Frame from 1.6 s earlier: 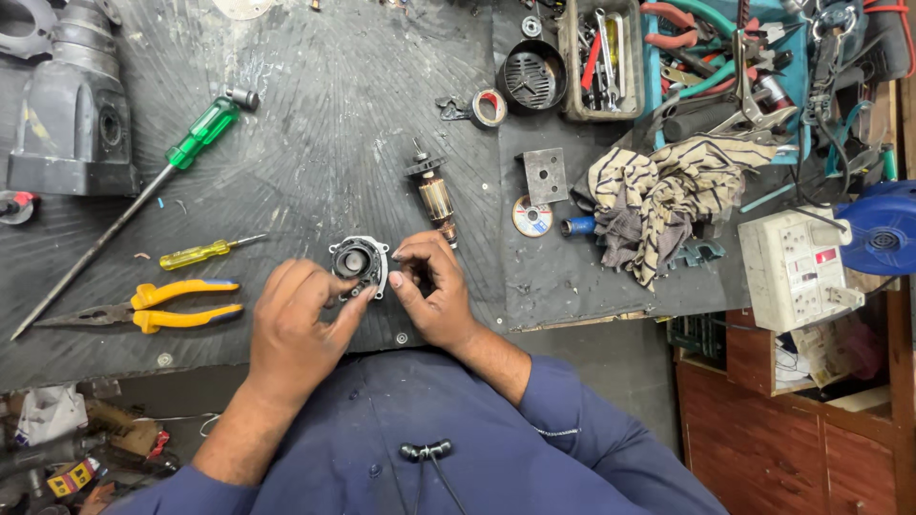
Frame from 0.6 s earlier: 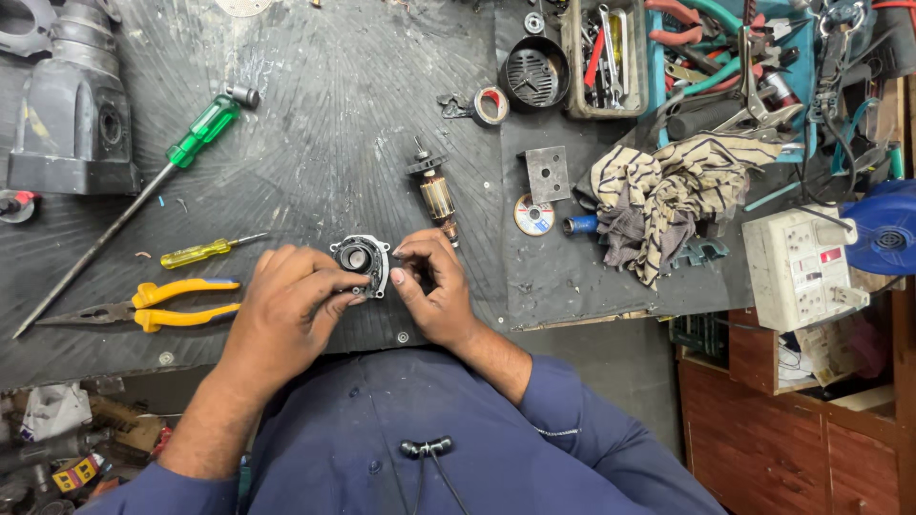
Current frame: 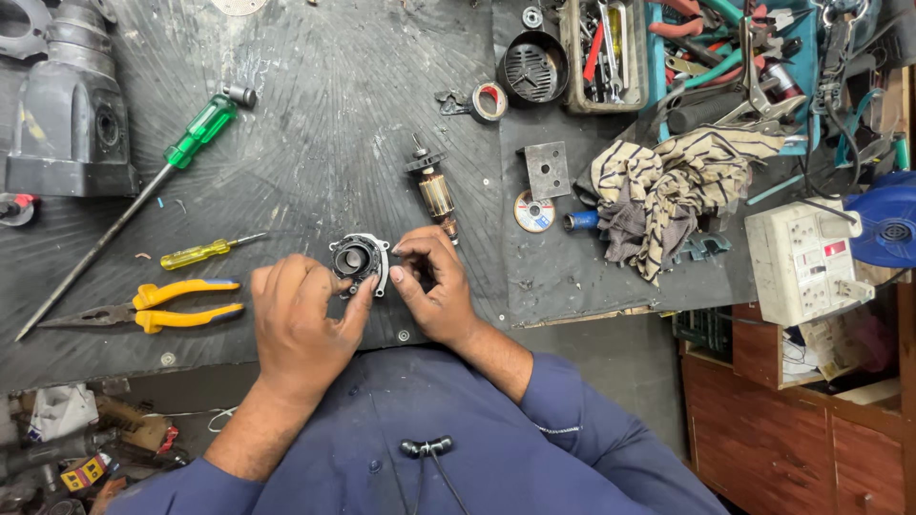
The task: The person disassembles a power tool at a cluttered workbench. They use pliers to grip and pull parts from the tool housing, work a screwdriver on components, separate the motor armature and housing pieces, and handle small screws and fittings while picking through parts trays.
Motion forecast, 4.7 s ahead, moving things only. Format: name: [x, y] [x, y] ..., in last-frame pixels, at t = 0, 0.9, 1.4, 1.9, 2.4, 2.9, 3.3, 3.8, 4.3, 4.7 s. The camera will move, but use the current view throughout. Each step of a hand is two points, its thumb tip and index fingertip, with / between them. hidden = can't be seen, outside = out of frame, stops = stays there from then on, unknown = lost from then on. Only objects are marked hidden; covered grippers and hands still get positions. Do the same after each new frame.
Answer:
small geared shaft: [352, 288] [354, 289] [354, 286] [354, 286] [354, 286] [354, 286] [354, 286] [355, 285] [216, 229] [222, 161]
left hand: [368, 284]/[341, 292] [352, 302]/[357, 280] [367, 287]/[339, 293] [357, 301]/[313, 298] [340, 267]/[310, 224] [367, 252]/[318, 178] [355, 247]/[315, 188] [361, 298]/[337, 285] [247, 219]/[237, 221] [205, 238]/[176, 204]
right hand: [395, 270]/[400, 252] [397, 268]/[401, 250] [396, 268]/[400, 250] [396, 268]/[402, 250] [394, 269]/[399, 251] [396, 269]/[400, 251] [394, 265]/[400, 246] [394, 267]/[399, 248] [403, 263]/[407, 246] [407, 257]/[412, 237]

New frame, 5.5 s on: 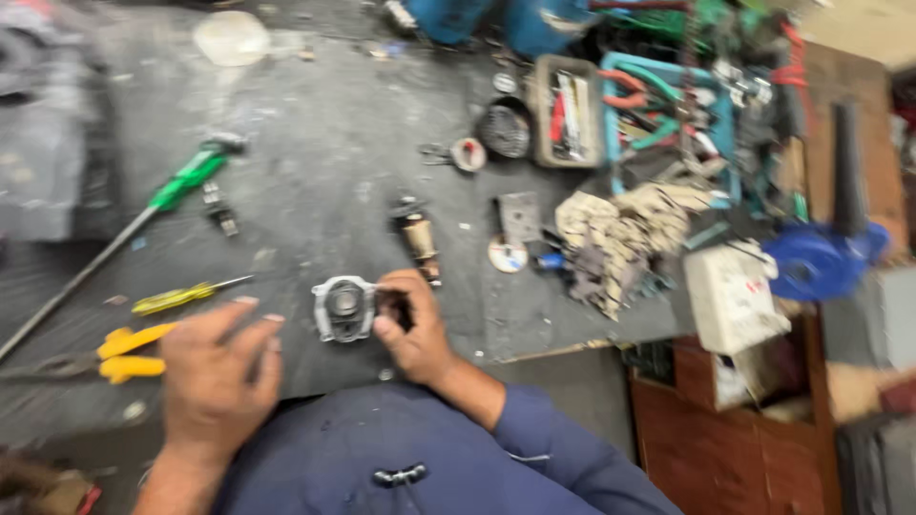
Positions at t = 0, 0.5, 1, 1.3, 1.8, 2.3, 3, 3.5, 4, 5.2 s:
grey metal gearbox housing: [43, 150] [43, 150] [43, 150] [43, 150] [43, 150] [43, 150] [43, 150] [67, 172] [115, 496] outside
cream striped rag: [590, 226] [612, 223] [473, 371] [453, 261] [508, 278] [582, 283] [678, 291] [581, 216] stops
grey-purple rag: [590, 272] [592, 270] [536, 474] [421, 366] [561, 283] [441, 373] [610, 299] [532, 261] stops
left hand: [268, 346]/[272, 322] [246, 334]/[229, 326] [477, 409]/[490, 391] [410, 307]/[402, 250] [520, 382]/[527, 339] [470, 415]/[430, 374] [446, 363]/[448, 327] [75, 123]/[17, 186] outside/[108, 426] outside
right hand: [376, 318]/[381, 288] [617, 245]/[646, 239] [451, 491]/[445, 383] [432, 415]/[475, 363] [573, 270]/[534, 240] [472, 420]/[407, 336] [663, 299]/[656, 258] [531, 347]/[594, 269] outside/[159, 383] outside

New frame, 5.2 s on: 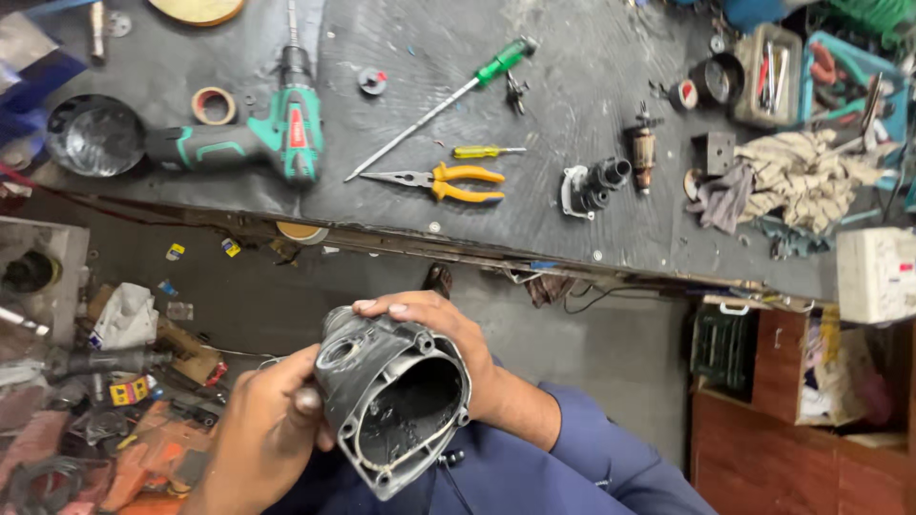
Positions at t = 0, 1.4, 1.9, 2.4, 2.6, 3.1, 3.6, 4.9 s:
grey metal gearbox housing: [392, 398] [533, 252] [527, 236] [526, 254] [528, 252] [575, 222] [588, 203] [577, 213]
long green-handled screwdriver: [451, 99] [451, 99] [451, 99] [451, 99] [451, 99] [451, 99] [455, 84] [621, 195]
left hand: [309, 397]/[353, 376] [470, 231]/[464, 251] [466, 227]/[480, 273] [471, 241]/[475, 269] [470, 246]/[476, 270] [456, 166]/[451, 154] [438, 104]/[433, 99] [604, 205]/[614, 160]
right hand: [381, 393]/[393, 311] [539, 238]/[564, 168] [514, 248]/[527, 181] [515, 261]/[526, 189] [527, 267]/[532, 188] [540, 274]/[568, 184] [558, 274]/[594, 157] [545, 271]/[578, 167]

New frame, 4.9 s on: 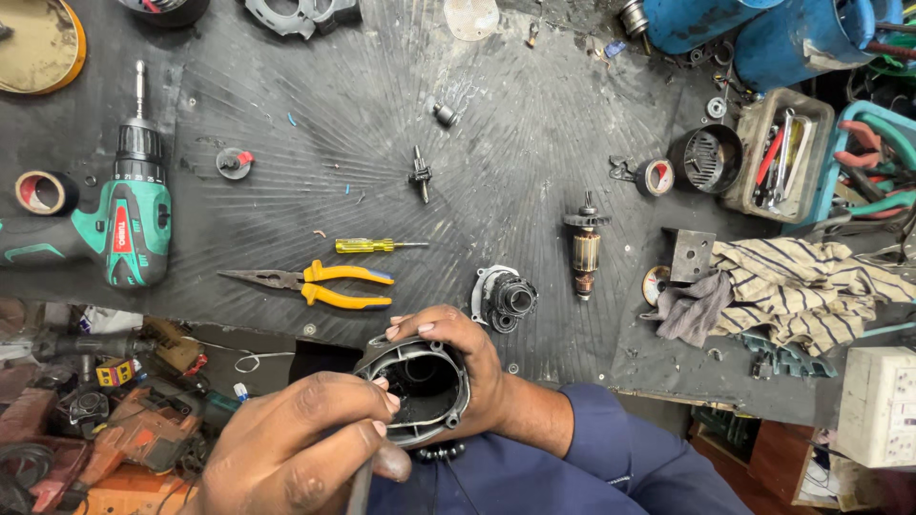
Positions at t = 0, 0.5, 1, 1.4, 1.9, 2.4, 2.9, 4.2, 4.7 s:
grey metal gearbox housing: [418, 389] [417, 391] [419, 390] [418, 390] [419, 389] [418, 388] [418, 391] [343, 413] [303, 452]
long green-handled screwdriver: [359, 486] [369, 490] [361, 493] [358, 488] [342, 480] [354, 486] [358, 499] [308, 171] [308, 171]
left hand: [397, 437]/[371, 420] [401, 457]/[385, 436] [394, 448]/[373, 430] [390, 441]/[367, 430] [383, 435]/[365, 410] [382, 447]/[368, 423] [384, 468]/[361, 442] [257, 367]/[351, 320] [218, 370]/[335, 348]
right hand: [390, 437]/[425, 331] [388, 441]/[424, 332] [387, 439]/[425, 330] [389, 435]/[424, 331] [390, 434]/[425, 328] [389, 436]/[426, 328] [390, 437]/[425, 333] [327, 419]/[371, 341] [301, 466]/[308, 374]

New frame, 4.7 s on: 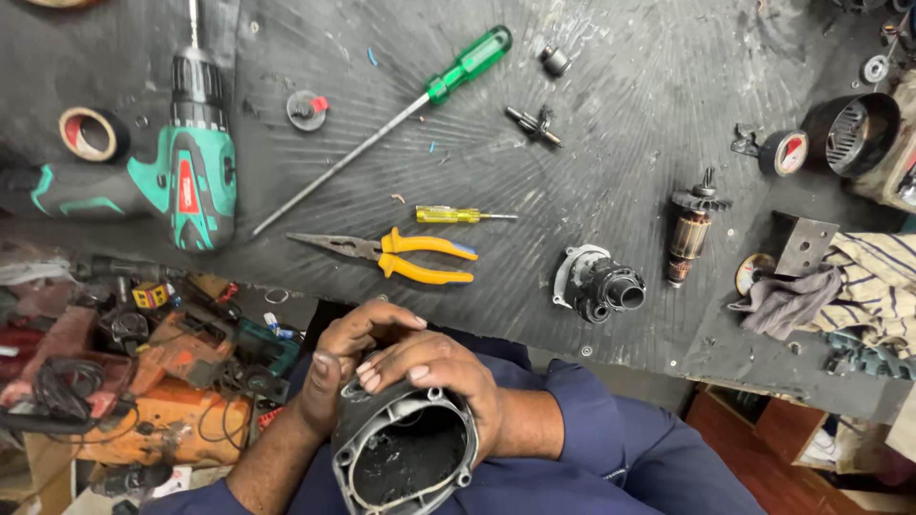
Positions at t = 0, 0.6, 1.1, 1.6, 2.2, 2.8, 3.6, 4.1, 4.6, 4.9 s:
grey metal gearbox housing: [404, 446] [460, 465] [489, 459] [501, 460] [518, 376] [483, 327] [414, 345] [477, 355] [451, 351] [453, 340]
left hand: [310, 354]/[413, 322] [373, 351]/[468, 351] [410, 374]/[491, 370] [433, 398]/[500, 375] [472, 374]/[480, 327] [427, 343]/[439, 296] [402, 324]/[428, 278] [390, 310]/[408, 279] outside [252, 438]/[247, 415]
right hand: [403, 462]/[418, 374] [481, 508]/[506, 455] [506, 512]/[544, 460] outside/[582, 448] [523, 487]/[627, 392] [508, 420]/[543, 356] [413, 438]/[436, 384] [470, 445]/[522, 384] [444, 441]/[469, 376] [444, 431]/[466, 353]

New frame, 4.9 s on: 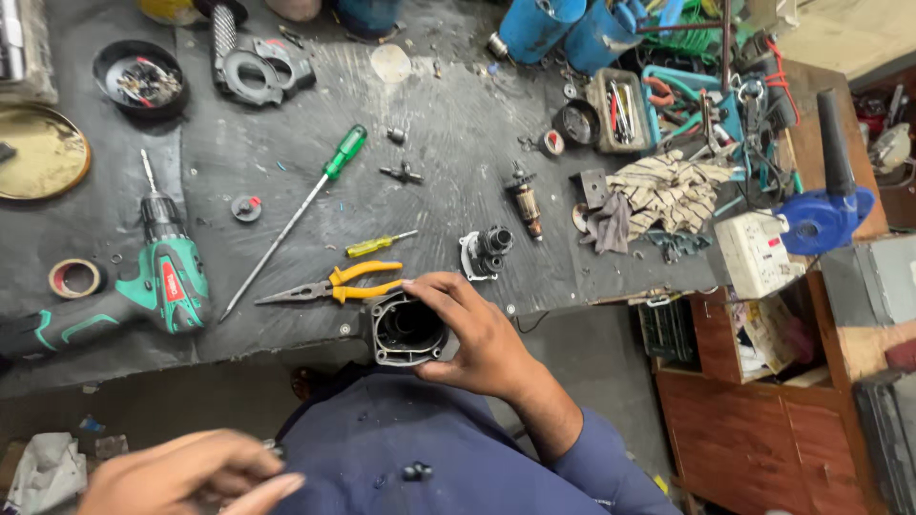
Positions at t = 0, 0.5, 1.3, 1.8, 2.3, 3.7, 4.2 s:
grey metal gearbox housing: [405, 329] [417, 208] [441, 205] stops
cream striped rag: [654, 186] [654, 186] [654, 186] [724, 176] [609, 257] [547, 282] [534, 290]
left hand: [274, 477]/[263, 461] [315, 453]/[310, 415] [398, 366]/[426, 375] [435, 369]/[458, 355] [546, 348]/[543, 323] [523, 345]/[508, 316] [459, 321]/[454, 282]
right hand: [421, 365]/[406, 282] [422, 261]/[422, 205] [688, 203]/[693, 207] [784, 190]/[773, 175] [666, 280]/[646, 266] [564, 328]/[559, 284] [552, 309]/[549, 295]

